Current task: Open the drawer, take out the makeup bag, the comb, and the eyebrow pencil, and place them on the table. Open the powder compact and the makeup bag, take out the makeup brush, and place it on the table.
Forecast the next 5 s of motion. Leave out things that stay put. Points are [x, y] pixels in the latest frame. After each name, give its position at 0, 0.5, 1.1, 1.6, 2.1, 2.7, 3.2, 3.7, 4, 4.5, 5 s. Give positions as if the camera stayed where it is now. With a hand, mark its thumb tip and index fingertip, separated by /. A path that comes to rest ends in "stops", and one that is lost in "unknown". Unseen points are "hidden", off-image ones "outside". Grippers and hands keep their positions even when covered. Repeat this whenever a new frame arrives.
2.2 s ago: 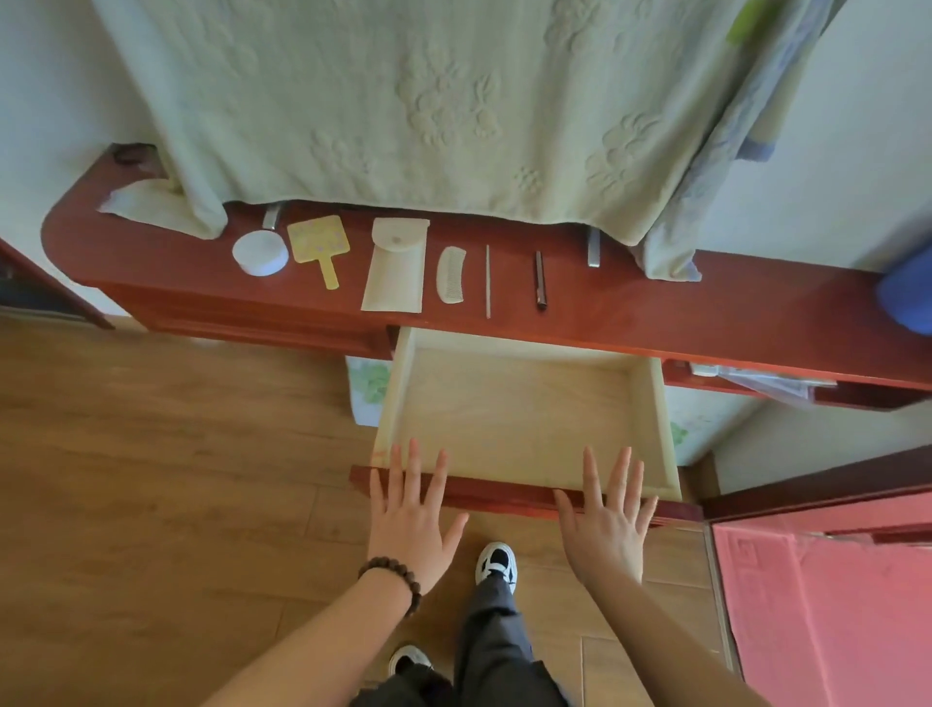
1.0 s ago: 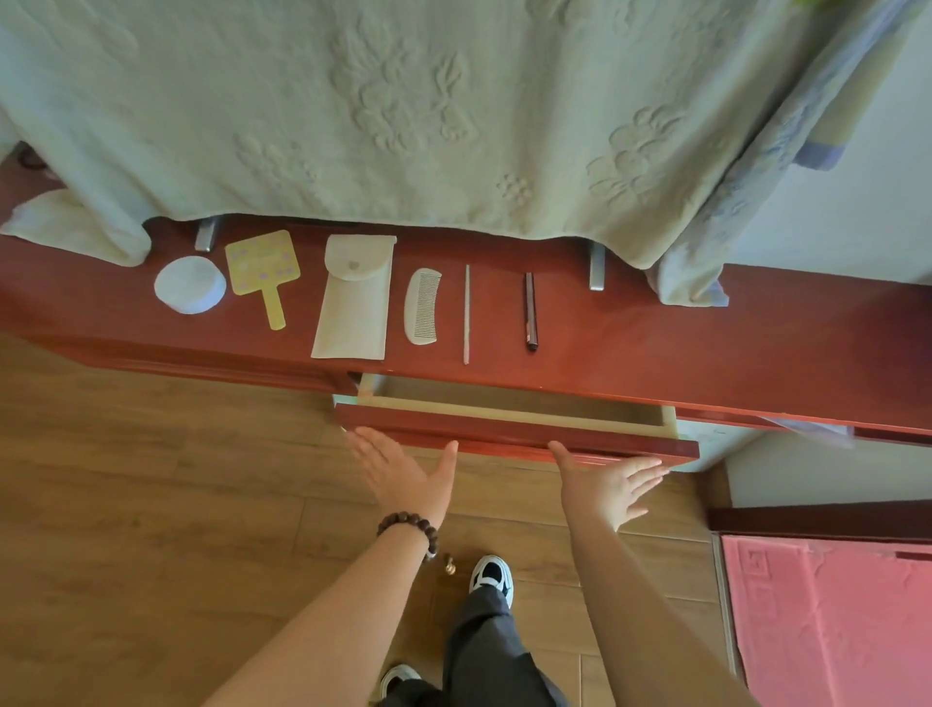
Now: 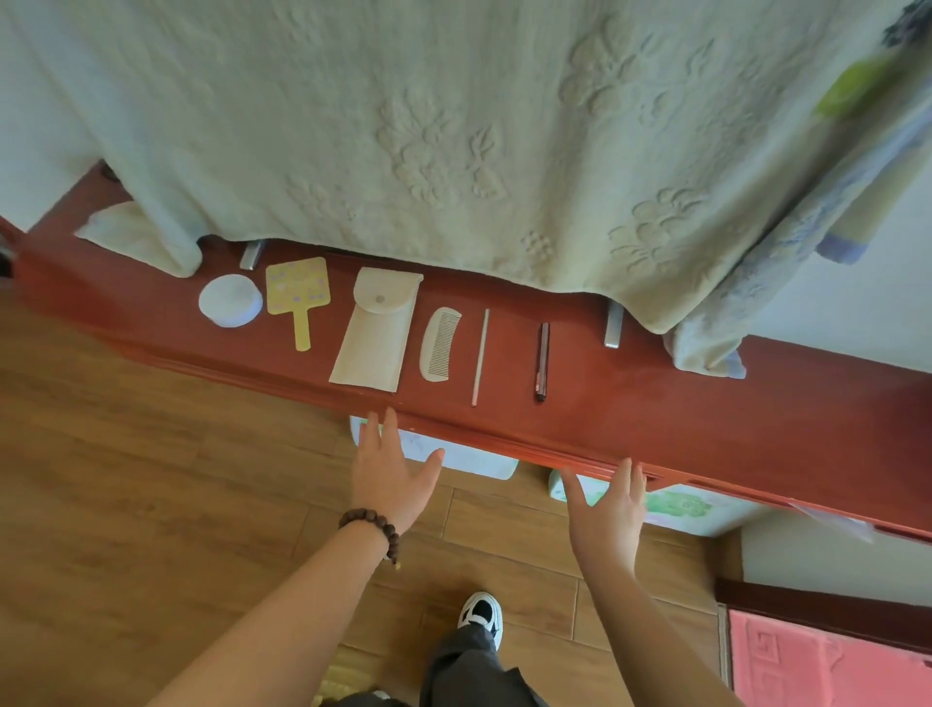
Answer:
round white powder compact: [230, 300] [230, 300] [230, 300] [236, 298] [156, 267] [167, 276] [224, 303] [231, 300] [214, 290] stops
left hand: [439, 445]/[385, 404] [312, 383]/[278, 359] [197, 316]/[178, 278] [241, 321]/[223, 266] [152, 291]/[162, 227] [154, 305]/[165, 233] [203, 333]/[201, 277] [215, 327]/[214, 282] [207, 321]/[207, 277] [355, 330]/[339, 296] [352, 327]/[340, 310]
right hand: [564, 465]/[628, 455] [422, 393]/[461, 361] [268, 343]/[310, 322] [244, 312]/[279, 283] [130, 282]/[165, 234] [147, 265]/[173, 248] [203, 236]/[244, 279] [207, 224]/[251, 283] [266, 256]/[302, 259] [371, 339]/[408, 333] [368, 349]/[379, 331]

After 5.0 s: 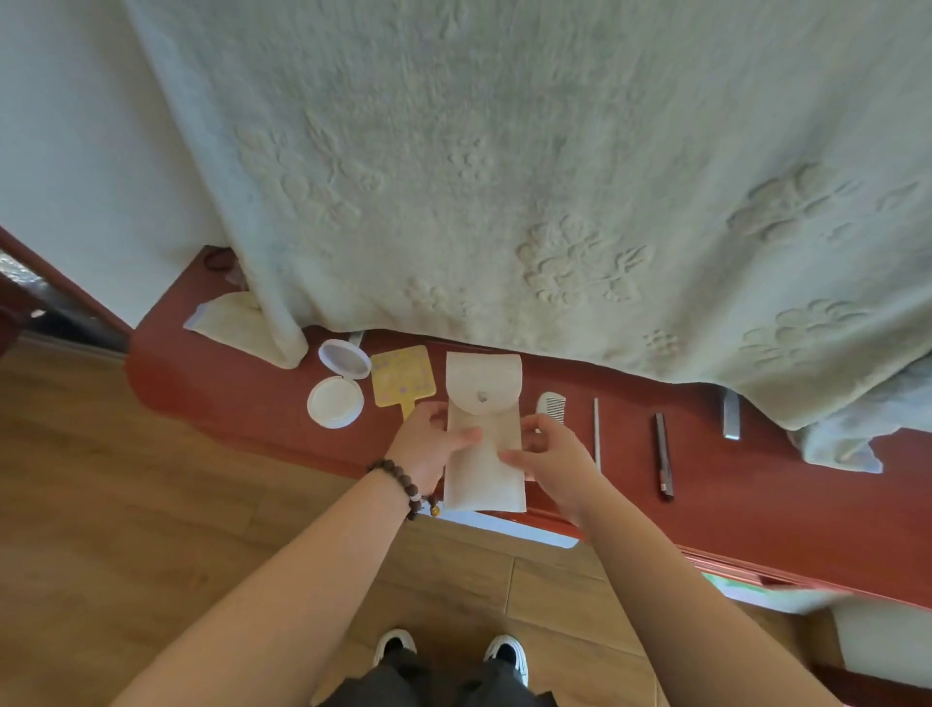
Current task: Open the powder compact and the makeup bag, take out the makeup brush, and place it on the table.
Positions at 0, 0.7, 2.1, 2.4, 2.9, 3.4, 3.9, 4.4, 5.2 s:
cream makeup bag with snap flap: [484, 431] [430, 463] [371, 477] [369, 487] [368, 488] [383, 471] [397, 482] [405, 489] [349, 498]
makeup brush in clear sleeve: hidden hidden [400, 367] [465, 342] [509, 424] [508, 437] stops
makeup brush in clear sleeve: hidden hidden hidden hidden hidden hidden [433, 399] [468, 377] [485, 424]
left hand: [483, 434]/[464, 411] [439, 459]/[437, 409] [377, 475]/[369, 432] [374, 488]/[369, 451] [378, 493]/[372, 460] [394, 474]/[387, 438] [402, 489]/[393, 450] [408, 495]/[399, 461] [359, 504]/[347, 472]
right hand: [499, 454]/[506, 434] [459, 389]/[444, 399] [392, 384]/[405, 381] [482, 308]/[486, 311] [513, 396]/[514, 396] [407, 405]/[421, 392] [446, 358]/[447, 365] [455, 380]/[464, 385] [480, 383]/[501, 391]

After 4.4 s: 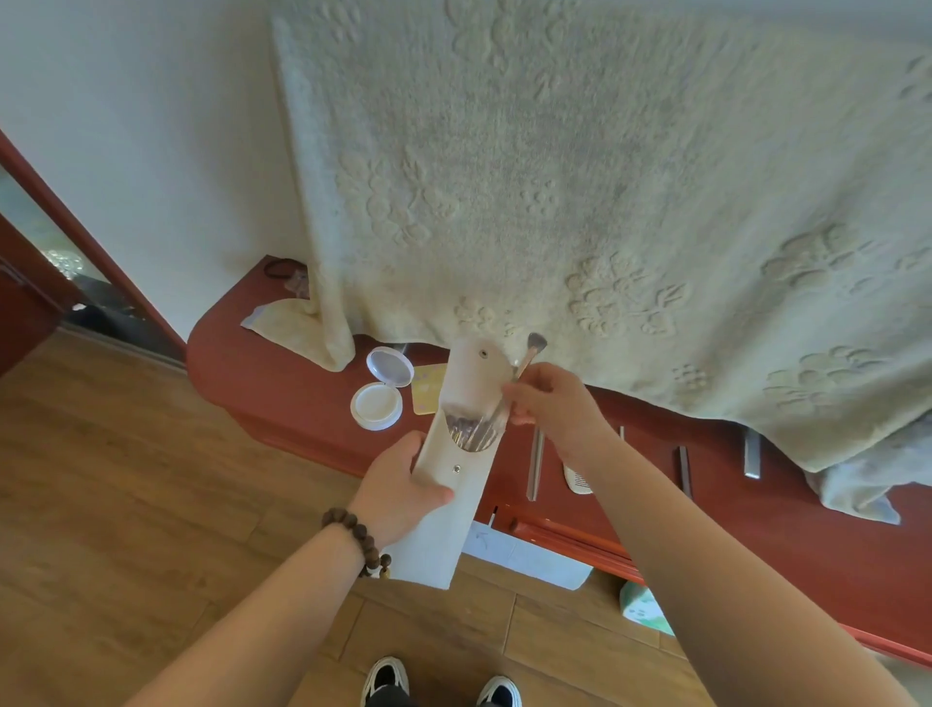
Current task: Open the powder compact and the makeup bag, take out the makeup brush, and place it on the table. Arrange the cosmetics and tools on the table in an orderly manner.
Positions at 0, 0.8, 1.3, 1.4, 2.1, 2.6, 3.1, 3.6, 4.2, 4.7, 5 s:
cream makeup bag with snap flap: [447, 485] [393, 490] [425, 469] [425, 460] [424, 437] [431, 447] [471, 422] [486, 424] stops
makeup brush in clear sleeve: [513, 388] [515, 440] stops
thin pale pink cosmetic pencil: [622, 434] [622, 434] [622, 434] [622, 434] [622, 434] [622, 434] [622, 434] [622, 434] [622, 434] [622, 434] [649, 458]
left hand: [452, 489]/[444, 458] [405, 494]/[395, 463] [436, 466]/[430, 438] [442, 447]/[431, 425] [422, 394]/[422, 389] [436, 411]/[429, 392] [466, 421]/[458, 402] [485, 443]/[483, 407] [524, 467]/[529, 431] [644, 469]/[613, 454] [636, 469]/[616, 455]
right hand: [503, 388]/[509, 394] [515, 399]/[534, 409] [467, 329]/[463, 332] [462, 332]/[457, 336] [436, 371]/[432, 373] [449, 401]/[428, 389] [547, 424]/[532, 404] [569, 457]/[573, 433] [606, 512]/[611, 487] [733, 518]/[728, 492] [734, 513]/[722, 485]

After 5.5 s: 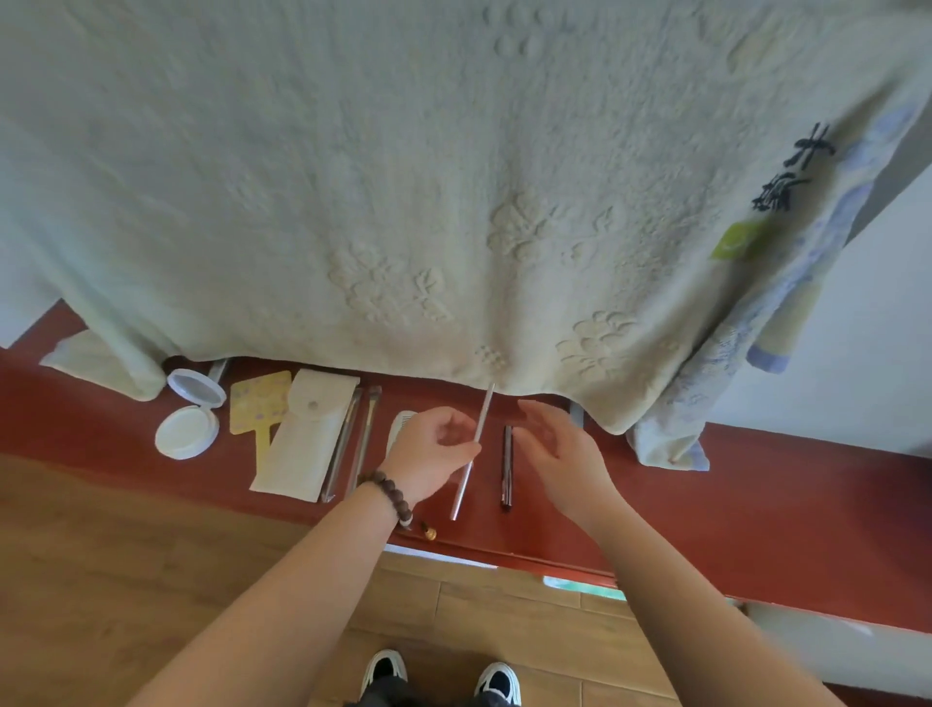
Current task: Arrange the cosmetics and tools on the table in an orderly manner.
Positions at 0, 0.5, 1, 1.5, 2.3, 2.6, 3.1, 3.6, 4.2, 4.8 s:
thin pale pink cosmetic pencil: [472, 452] [430, 453] [418, 471] [410, 460] [424, 443] stops
small pale pink pencil cap: hidden hidden hidden [468, 405] [451, 449] stops
dark eyebrow pencil: [507, 466] [507, 466] [507, 466] [507, 466] [507, 466] [507, 466] [496, 456] [486, 453] [478, 507] [485, 454]
short dark pencil cap: hidden hidden hidden hidden hidden hidden hidden hidden [540, 369] [518, 432]
left hand: [474, 442]/[476, 432] [443, 446]/[454, 438] [434, 465]/[438, 461] [423, 464]/[429, 449] [441, 458]/[429, 445] [438, 456]/[428, 445] [461, 449]/[462, 446] [489, 449]/[493, 452] [487, 497]/[488, 507] [482, 478]/[478, 459]
right hand: [518, 429]/[517, 402] [451, 391]/[444, 374] [445, 408]/[440, 391] [470, 417]/[478, 396] [449, 468]/[460, 430] [509, 453]/[524, 441] [491, 462]/[502, 466] [508, 419]/[508, 408] [559, 367]/[551, 353] [516, 451]/[520, 418]

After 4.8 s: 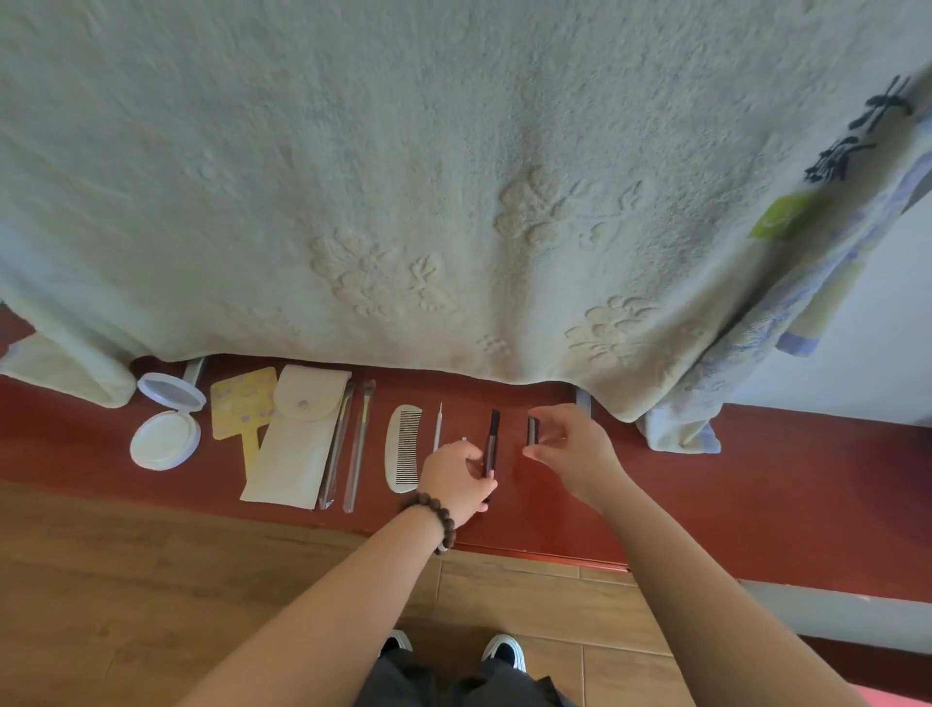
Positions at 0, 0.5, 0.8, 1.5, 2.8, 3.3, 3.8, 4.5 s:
cream makeup bag with snap flap: [297, 437] [297, 437] [297, 437] [297, 437] [297, 437] [293, 429] [320, 433] [361, 438]
makeup brush in clear sleeve: [358, 445] [358, 445] [358, 445] [358, 445] [358, 445] [346, 430] [389, 434] [383, 441]
makeup brush in clear sleeve: [336, 445] [336, 445] [336, 445] [336, 445] [336, 445] [321, 429] [366, 435] [370, 436]
dark eyebrow pencil: [491, 449] [494, 450] [494, 453] [489, 446] [511, 442] [523, 458] stops
short dark pencil cap: [532, 431] [519, 464] [521, 467] [499, 471] [499, 471] [499, 471] [499, 471] hidden
left hand: [490, 476]/[483, 454] [496, 467]/[474, 461] [494, 467]/[465, 459] [456, 503]/[440, 444] [332, 471]/[317, 424] [311, 481]/[299, 431] [351, 492]/[333, 434] [442, 519]/[435, 454]
right hand: [525, 446]/[527, 411] [509, 478]/[514, 437] [508, 479]/[514, 434] [461, 492]/[485, 447] [486, 477]/[498, 435] [301, 478]/[331, 434] [352, 481]/[389, 435] [519, 477]/[548, 444]

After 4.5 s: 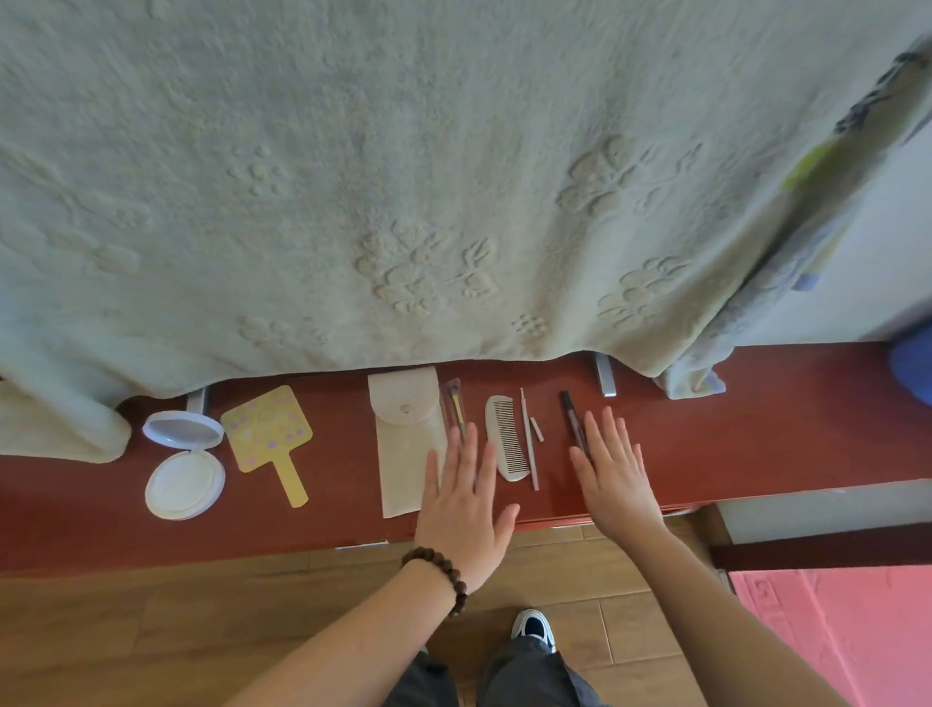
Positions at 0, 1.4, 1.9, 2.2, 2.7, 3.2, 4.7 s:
round white powder compact: [184, 471] [184, 471] [184, 471] [184, 471] [184, 471] [184, 471] [233, 438]
cream makeup bag with snap flap: [409, 442] [409, 442] [392, 443] [390, 443] [401, 441] stops
makeup brush in clear sleeve: [460, 420] [460, 420] [461, 425] [468, 423] [471, 426] [473, 436] [473, 436]
dark eyebrow pencil: [572, 423] [534, 422] [537, 433] stops
left hand: [516, 499]/[488, 441] [458, 496]/[425, 442] [425, 512]/[405, 459] [422, 512]/[402, 465] [442, 509]/[420, 441] [339, 503]/[294, 458] [250, 473]/[211, 454]
right hand: [574, 445]/[589, 410] [480, 478]/[492, 428] [438, 487]/[446, 431] [421, 479]/[441, 431] [434, 476]/[464, 430] [360, 493]/[383, 433] [355, 494]/[379, 437]

